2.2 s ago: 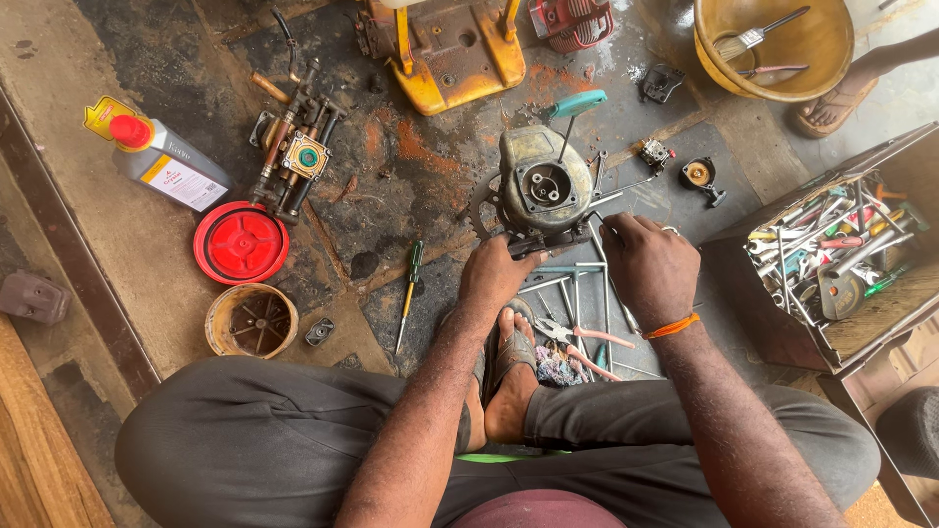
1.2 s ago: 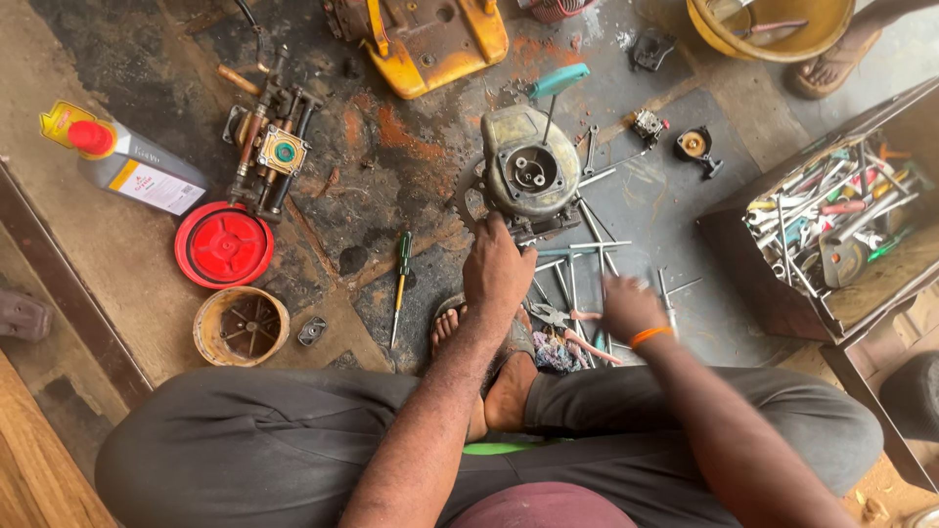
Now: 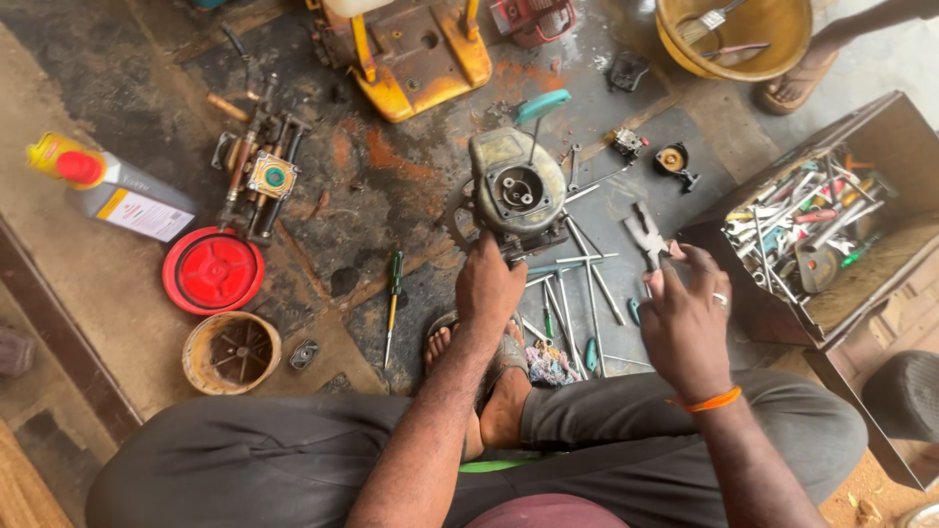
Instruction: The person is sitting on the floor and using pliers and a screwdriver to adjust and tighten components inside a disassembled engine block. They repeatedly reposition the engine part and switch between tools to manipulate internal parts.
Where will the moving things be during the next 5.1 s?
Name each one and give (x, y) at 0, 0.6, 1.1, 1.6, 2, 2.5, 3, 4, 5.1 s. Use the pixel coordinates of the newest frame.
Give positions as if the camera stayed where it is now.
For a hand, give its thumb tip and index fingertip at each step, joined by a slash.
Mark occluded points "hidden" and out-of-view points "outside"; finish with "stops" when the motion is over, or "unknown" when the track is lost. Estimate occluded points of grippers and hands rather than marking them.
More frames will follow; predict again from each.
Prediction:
grey metal engine block: (518, 186) (523, 187) (523, 186) (525, 187) (525, 186) (518, 185) (514, 187) (523, 209) (521, 212)
pink-handled pliers: (656, 252) (627, 271) (626, 279) (629, 275) (627, 274) (636, 260) (643, 247) (630, 223) (571, 332)
left hand: (521, 266)/(492, 239) (524, 265)/(499, 240) (525, 266)/(497, 240) (524, 267)/(498, 239) (525, 268)/(498, 236) (519, 269)/(494, 237) (507, 277)/(488, 250) (458, 261)/(464, 231) (464, 263)/(471, 235)
right hand: (645, 304)/(652, 268) (620, 307)/(636, 280) (621, 315)/(641, 286) (622, 307)/(642, 291) (623, 301)/(663, 280) (636, 285)/(661, 264) (645, 273)/(662, 244) (638, 236)/(638, 200) (526, 263)/(525, 249)

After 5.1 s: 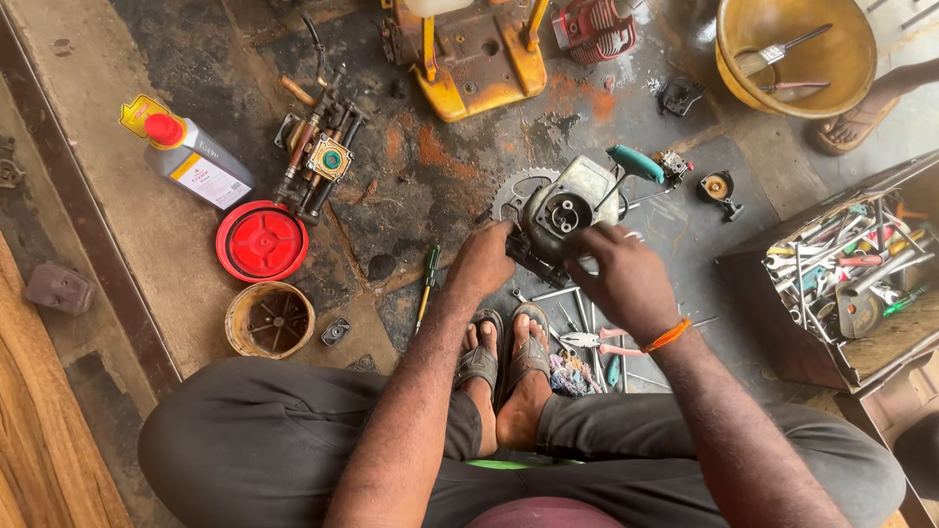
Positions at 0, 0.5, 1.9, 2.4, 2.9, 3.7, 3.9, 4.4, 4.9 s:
grey metal engine block: (568, 214) (569, 211) (554, 200) (553, 201) (559, 194) stops
left hand: (503, 259)/(514, 232) (500, 258)/(515, 231) (493, 238)/(509, 209) (511, 258)/(490, 195) (566, 267)/(504, 182) (565, 265)/(506, 186) (565, 267)/(506, 187) (571, 268)/(506, 188) (573, 268)/(508, 187)
right hand: (569, 264)/(570, 251) (575, 278)/(566, 271) (615, 212)/(609, 209) (630, 227)/(633, 224) (616, 218)/(619, 218) (608, 216)/(622, 223) (607, 214)/(623, 225) (608, 218)/(616, 216) (603, 216)/(616, 215)

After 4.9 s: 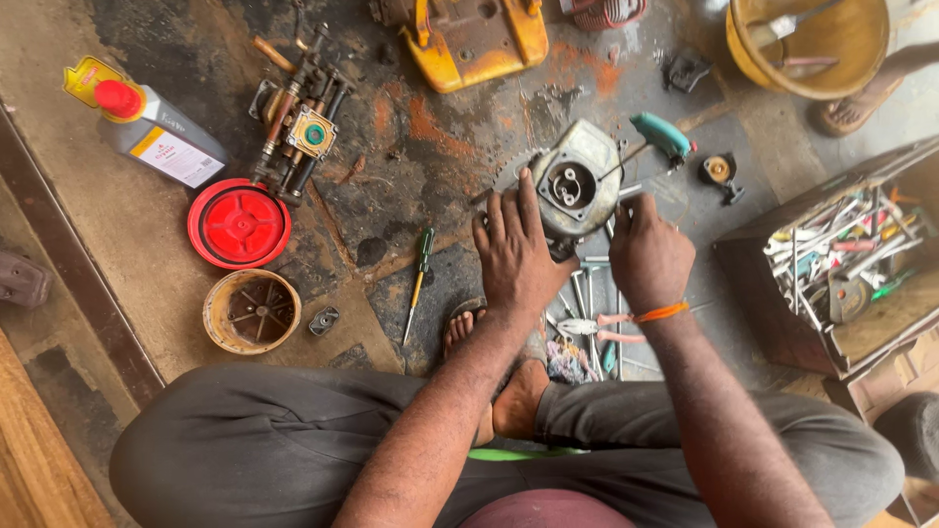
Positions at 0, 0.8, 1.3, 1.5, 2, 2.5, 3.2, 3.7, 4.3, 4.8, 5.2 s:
grey metal engine block: (575, 182) (572, 182) (582, 179) (582, 180) (585, 181) (585, 180) (590, 177) (587, 181) (604, 209) (593, 208) (586, 190)
pink-handled pliers: (597, 327) (604, 329) (645, 349) (636, 326) (627, 310) (632, 304) (652, 301) (669, 303) (721, 261) (661, 317) (626, 327)
left hand: (583, 262)/(519, 176) (568, 259)/(514, 169) (564, 258)/(530, 158) (562, 256)/(530, 158) (563, 258)/(532, 160) (566, 257)/(536, 159) (566, 262)/(542, 159) (561, 266)/(537, 155) (543, 292)/(562, 166) (560, 283)/(541, 166) (581, 280)/(534, 168)
right hand: (618, 208)/(631, 208) (610, 348)/(613, 337) (665, 372)/(646, 351) (651, 352)/(642, 348) (645, 336)/(585, 315) (642, 329)/(591, 320) (652, 321)/(627, 332) (672, 325)/(662, 347) (728, 276)/(709, 281) (656, 328)/(651, 316) (658, 218)/(641, 233)

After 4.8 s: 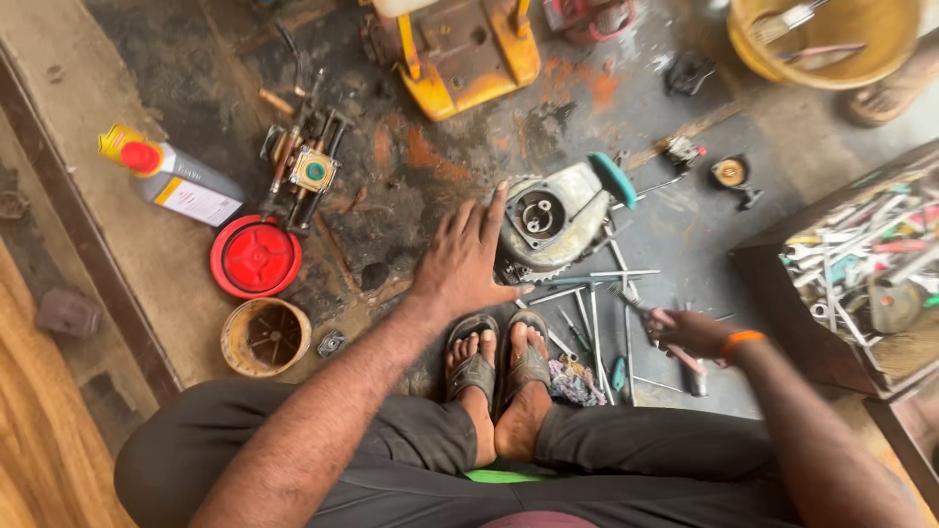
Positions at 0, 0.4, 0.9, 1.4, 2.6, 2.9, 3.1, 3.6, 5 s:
grey metal engine block: (552, 220) (542, 203) (544, 200) (549, 205) (537, 191) (537, 187) (539, 190) (533, 187) (533, 186)
pink-handled pliers: (657, 323) (604, 337) stops
teal T-handle hex key: (673, 326) (673, 326) (673, 326) (673, 326) hidden hidden (684, 254) (614, 203) (614, 205)
left hand: (526, 294)/(495, 183) (547, 290)/(487, 185) (537, 278)/(489, 181) (534, 284)/(491, 179) (556, 271)/(483, 194) (552, 265)/(474, 197) (551, 255)/(483, 198) (583, 255)/(593, 221) (585, 236)/(583, 217)
right hand: (654, 334)/(652, 321) (636, 223)/(624, 239) (609, 190)/(605, 205) (611, 194)/(604, 204) (665, 292)/(666, 301) (648, 293)/(659, 288) (674, 240)/(692, 247) (622, 208)/(627, 187) (636, 218)/(634, 193)

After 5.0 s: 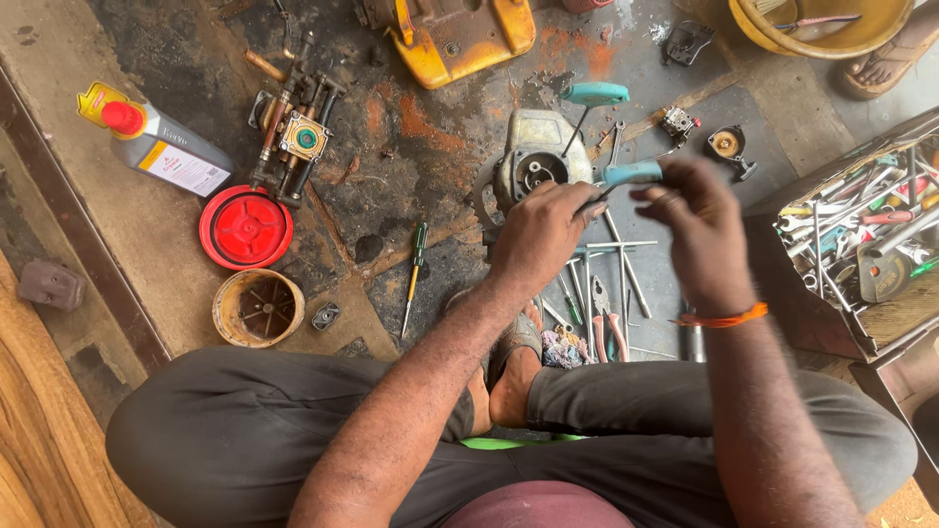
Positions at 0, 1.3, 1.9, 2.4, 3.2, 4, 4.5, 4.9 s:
left hand: (595, 212)/(593, 193) (597, 218)/(584, 191) (577, 221)/(576, 207) (584, 224)/(575, 190) (592, 219)/(584, 184) (587, 222)/(580, 207) (588, 222)/(581, 201) (597, 230)/(574, 186)
right hand: (649, 189)/(646, 165) (590, 198)/(601, 183) (577, 216)/(592, 189) (598, 192)/(600, 168) (598, 194)/(603, 180) (593, 202)/(598, 160) (592, 203)/(588, 186) (592, 201)/(596, 181)

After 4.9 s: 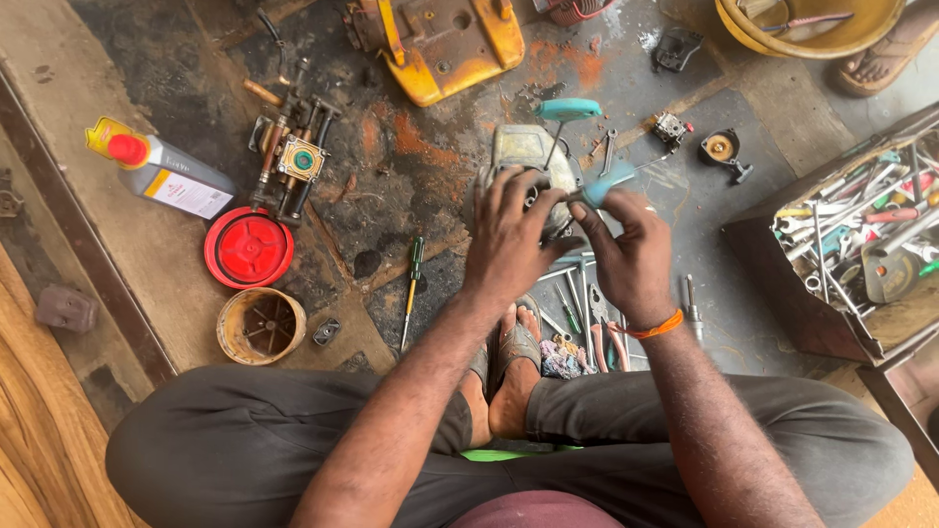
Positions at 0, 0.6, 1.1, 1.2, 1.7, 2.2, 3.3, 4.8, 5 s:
grey metal engine block: (528, 167) (534, 172) (538, 179) (538, 179) (538, 179) (525, 181) (519, 185) (520, 179) (512, 181)
teal T-handle hex key: (606, 183) (613, 187) (669, 138) (661, 136) (620, 139) (620, 134) (618, 147) (616, 130) (614, 133)
left hand: (581, 243)/(557, 201) (554, 245)/(566, 221) (561, 210)/(546, 202) (535, 192)/(532, 188) (542, 179)/(537, 179) (595, 181)/(594, 161) stops
right hand: (571, 217)/(575, 196) (584, 217)/(576, 199) (629, 158)/(629, 146) (619, 154)/(619, 143) (592, 166)/(593, 145) (637, 152)/(625, 127) (642, 118)/(623, 106) (614, 146)/(595, 142) (613, 148)/(621, 118)

